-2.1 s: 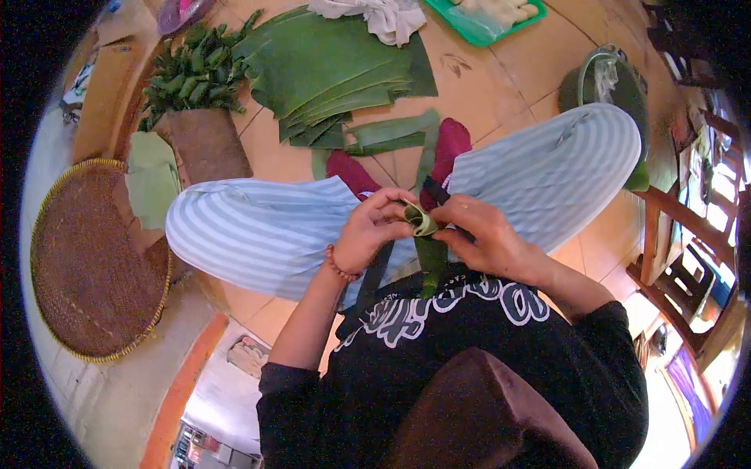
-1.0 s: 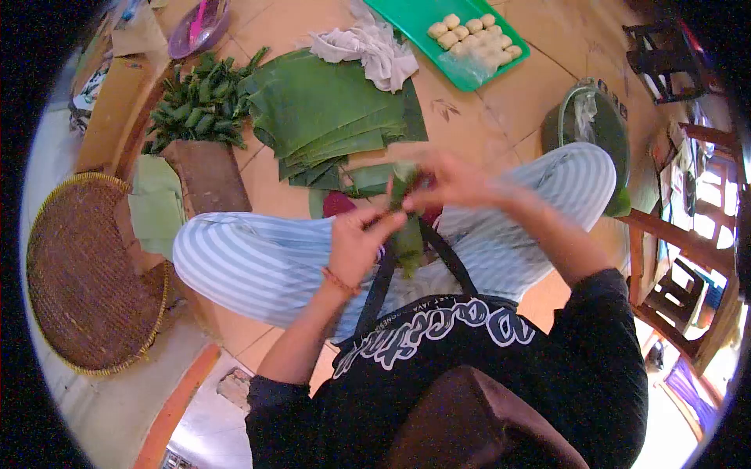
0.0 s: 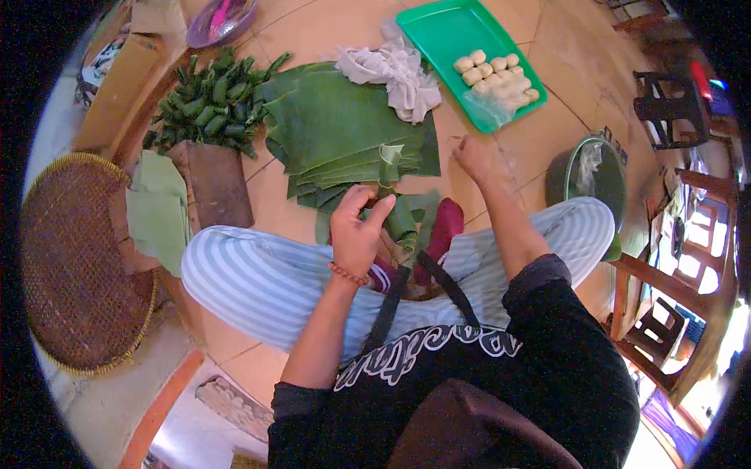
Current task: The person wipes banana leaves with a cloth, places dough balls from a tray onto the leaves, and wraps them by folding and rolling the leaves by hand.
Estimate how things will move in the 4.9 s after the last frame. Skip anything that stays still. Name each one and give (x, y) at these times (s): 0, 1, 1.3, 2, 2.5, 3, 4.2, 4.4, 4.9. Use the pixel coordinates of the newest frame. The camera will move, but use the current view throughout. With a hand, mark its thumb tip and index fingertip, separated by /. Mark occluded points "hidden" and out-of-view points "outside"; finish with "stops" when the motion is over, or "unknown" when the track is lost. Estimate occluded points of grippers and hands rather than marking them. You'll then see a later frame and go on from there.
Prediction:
small banana leaf parcel: (395, 209) (389, 217) (394, 226) (396, 224) (397, 231) (430, 310) (417, 300) (230, 144) hidden
white cloth: (395, 74) (395, 74) (395, 74) (395, 74) (395, 74) (395, 74) (395, 74) (395, 74) (379, 67)
left hand: (391, 201)/(382, 198) (380, 208)/(373, 206) (383, 210)/(374, 202) (381, 214)/(383, 195) (384, 218)/(381, 204) (416, 301)/(412, 293) (403, 291)/(400, 289) (226, 168)/(228, 169) (251, 125)/(247, 122)
right hand: (456, 146)/(461, 145) (404, 206)/(408, 200) (405, 213)/(410, 206) (397, 205)/(401, 195) (402, 216)/(406, 210) (435, 297)/(437, 292) (421, 293)/(423, 284) (423, 193)/(422, 191) (380, 78)/(394, 59)

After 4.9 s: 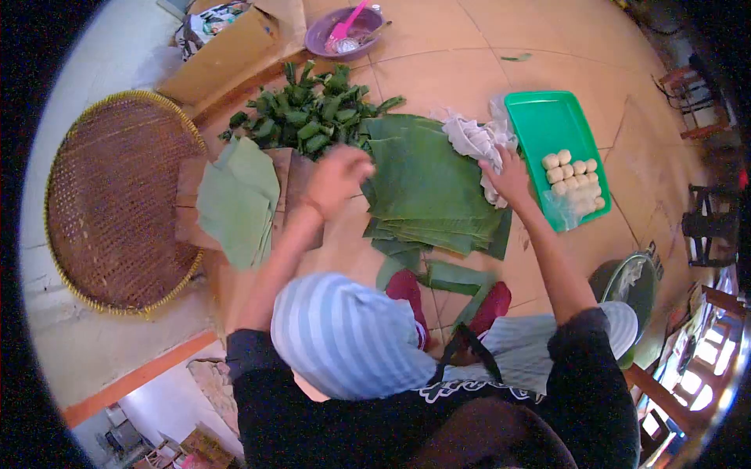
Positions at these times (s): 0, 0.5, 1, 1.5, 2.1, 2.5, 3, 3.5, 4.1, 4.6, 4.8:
white cloth: (481, 143) (444, 138) (450, 143) (504, 148) (565, 156) (416, 199) (431, 186) (409, 194) (424, 154) (471, 128) (471, 128)
banana leaf sheet: (432, 176) (432, 176) (432, 176) (435, 177) (452, 175) (453, 162) (448, 162) (447, 168) (440, 217) (420, 204) (420, 203)
left hand: (370, 169)/(365, 163) (431, 250)/(422, 217) (435, 246)/(423, 214) (429, 216)/(430, 193) (407, 178)/(411, 180) (390, 199)/(410, 193) (416, 203)/(425, 200) (419, 226)/(422, 220) (413, 207)/(419, 208) (405, 243)/(406, 235) (357, 222)/(368, 216)
right hand: (486, 161)/(501, 146) (450, 161)/(443, 141) (448, 166)/(446, 142) (503, 151)/(512, 137) (565, 156)/(573, 150) (412, 218)/(413, 189) (441, 200)/(441, 172) (415, 208)/(404, 183) (432, 166)/(432, 142) (551, 181)/(566, 172) (559, 205)/(570, 197)

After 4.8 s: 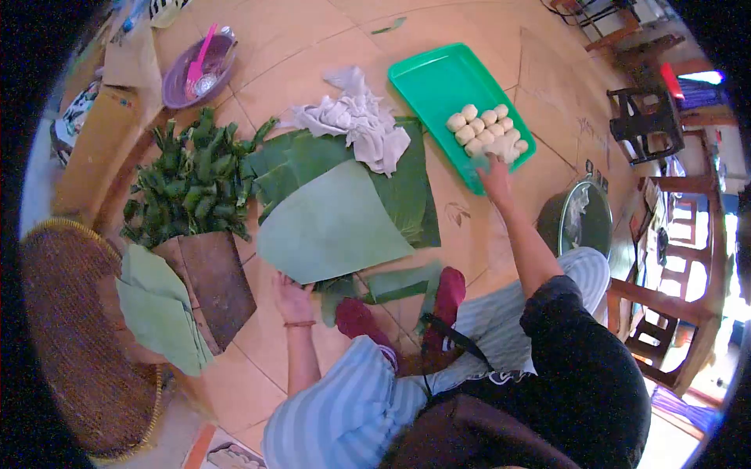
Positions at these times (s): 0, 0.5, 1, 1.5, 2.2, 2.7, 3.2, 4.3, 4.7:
banana leaf sheet: (331, 225) (341, 223) (340, 225) (331, 228) (328, 216) (322, 213) (329, 222) (409, 100) (486, 244)
dough ball: hidden hidden (484, 163) (317, 231) (309, 248) (315, 249) hidden hidden hidden
clear plastic sheet: (493, 157) (482, 158) (496, 170) (341, 209) (334, 211) (447, 124) stops
left hand: (276, 275)/(284, 262) (295, 266)/(301, 259) (299, 262)/(304, 253) (286, 262)/(299, 243) (305, 256)/(308, 245) (308, 249)/(306, 241) (303, 251)/(311, 241) (485, 355)/(469, 187) (533, 388)/(521, 321)
right hand: (479, 167)/(490, 154) (459, 147)/(474, 133) (487, 163)/(480, 153) (323, 240)/(314, 220) (346, 229)/(329, 221) (444, 122)/(438, 108) (318, 266)/(308, 252) (379, 307)/(425, 190) (578, 336)/(643, 296)

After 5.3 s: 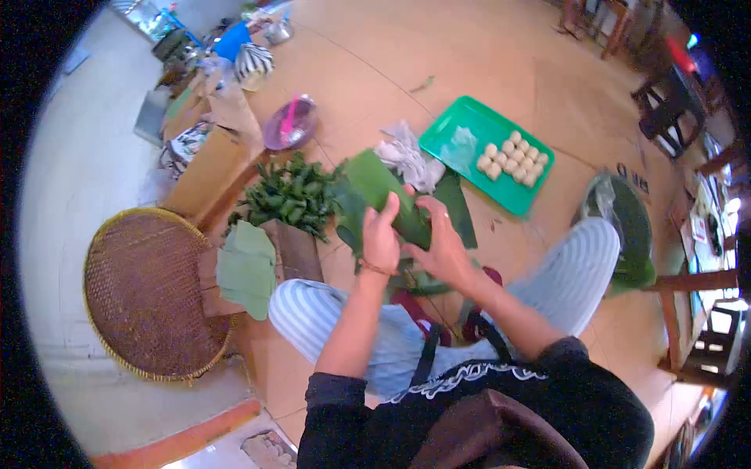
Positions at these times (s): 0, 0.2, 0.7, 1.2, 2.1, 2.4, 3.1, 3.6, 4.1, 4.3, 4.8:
banana leaf sheet: (390, 197) (408, 235) (427, 266) (416, 255) (451, 286) (457, 290) (453, 308) (452, 309) (450, 309) (453, 309) (444, 298)
left hand: (396, 196)/(398, 186) (407, 210)/(411, 194) (419, 267)/(434, 230) (440, 244)/(423, 221) (449, 263)/(435, 248) (455, 263)/(449, 259) (445, 283)/(441, 271) (445, 283)/(440, 272) (436, 269)/(441, 261) (435, 273)/(441, 270) (427, 262)/(425, 264)
right hand: (408, 242)/(414, 208) (417, 282)/(414, 263) (439, 324)/(433, 319) (433, 293)/(436, 270) (462, 255)/(456, 255) (460, 260)/(456, 259) (457, 272)/(454, 271) (454, 273)/(450, 265) (451, 279)/(448, 271) (452, 274)/(446, 260) (485, 215)/(489, 215)

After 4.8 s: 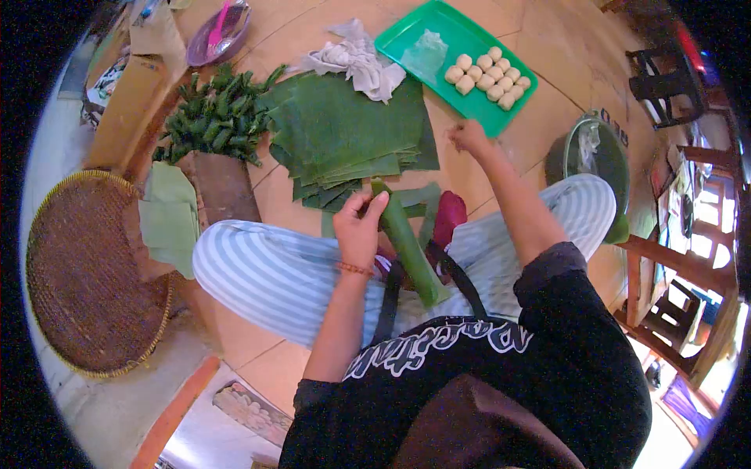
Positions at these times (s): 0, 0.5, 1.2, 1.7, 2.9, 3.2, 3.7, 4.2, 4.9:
banana leaf sheet: (406, 244) (403, 232) (410, 252) (417, 259) (421, 258) (416, 259) (417, 260) (399, 196) (402, 185)
thin wooden pin: hidden hidden (394, 195) (399, 201) (411, 211) hidden hidden hidden hidden
left hand: (384, 196)/(382, 198) (382, 189)/(378, 190) (380, 199)/(377, 196) (392, 208)/(389, 197) (392, 211)/(395, 210) (387, 209)/(392, 207) (390, 211)/(395, 212) (347, 185)/(353, 171) (405, 208)/(397, 192)
right hand: (451, 133)/(456, 133) (446, 142)/(450, 138) (404, 200)/(407, 193) (407, 202)/(412, 197) (421, 215)/(422, 210) (414, 219)/(415, 213) (410, 224)/(412, 218) (421, 214)/(413, 187) (417, 196)/(411, 181)

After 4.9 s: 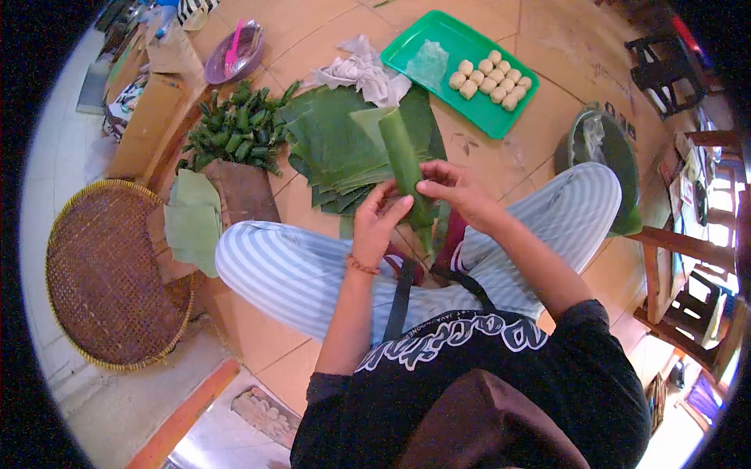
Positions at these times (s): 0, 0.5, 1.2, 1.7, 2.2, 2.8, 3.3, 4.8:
banana leaf sheet: (406, 178) (421, 237) (440, 302) (427, 296) (439, 290) (445, 266) (388, 180) (386, 180)
left hand: (409, 198)/(402, 185) (429, 245)/(427, 235) (435, 296)/(435, 284) (425, 298)/(425, 288) (431, 283)/(434, 262) (442, 290)/(441, 282) (390, 187)/(385, 190) (378, 186)/(375, 180)
right hand: (420, 187)/(415, 175) (436, 249)/(440, 243) (456, 284)/(450, 283) (449, 287)/(442, 276) (457, 287)/(451, 276) (442, 280)/(434, 254) (454, 137)/(457, 137) (399, 187)/(406, 180)

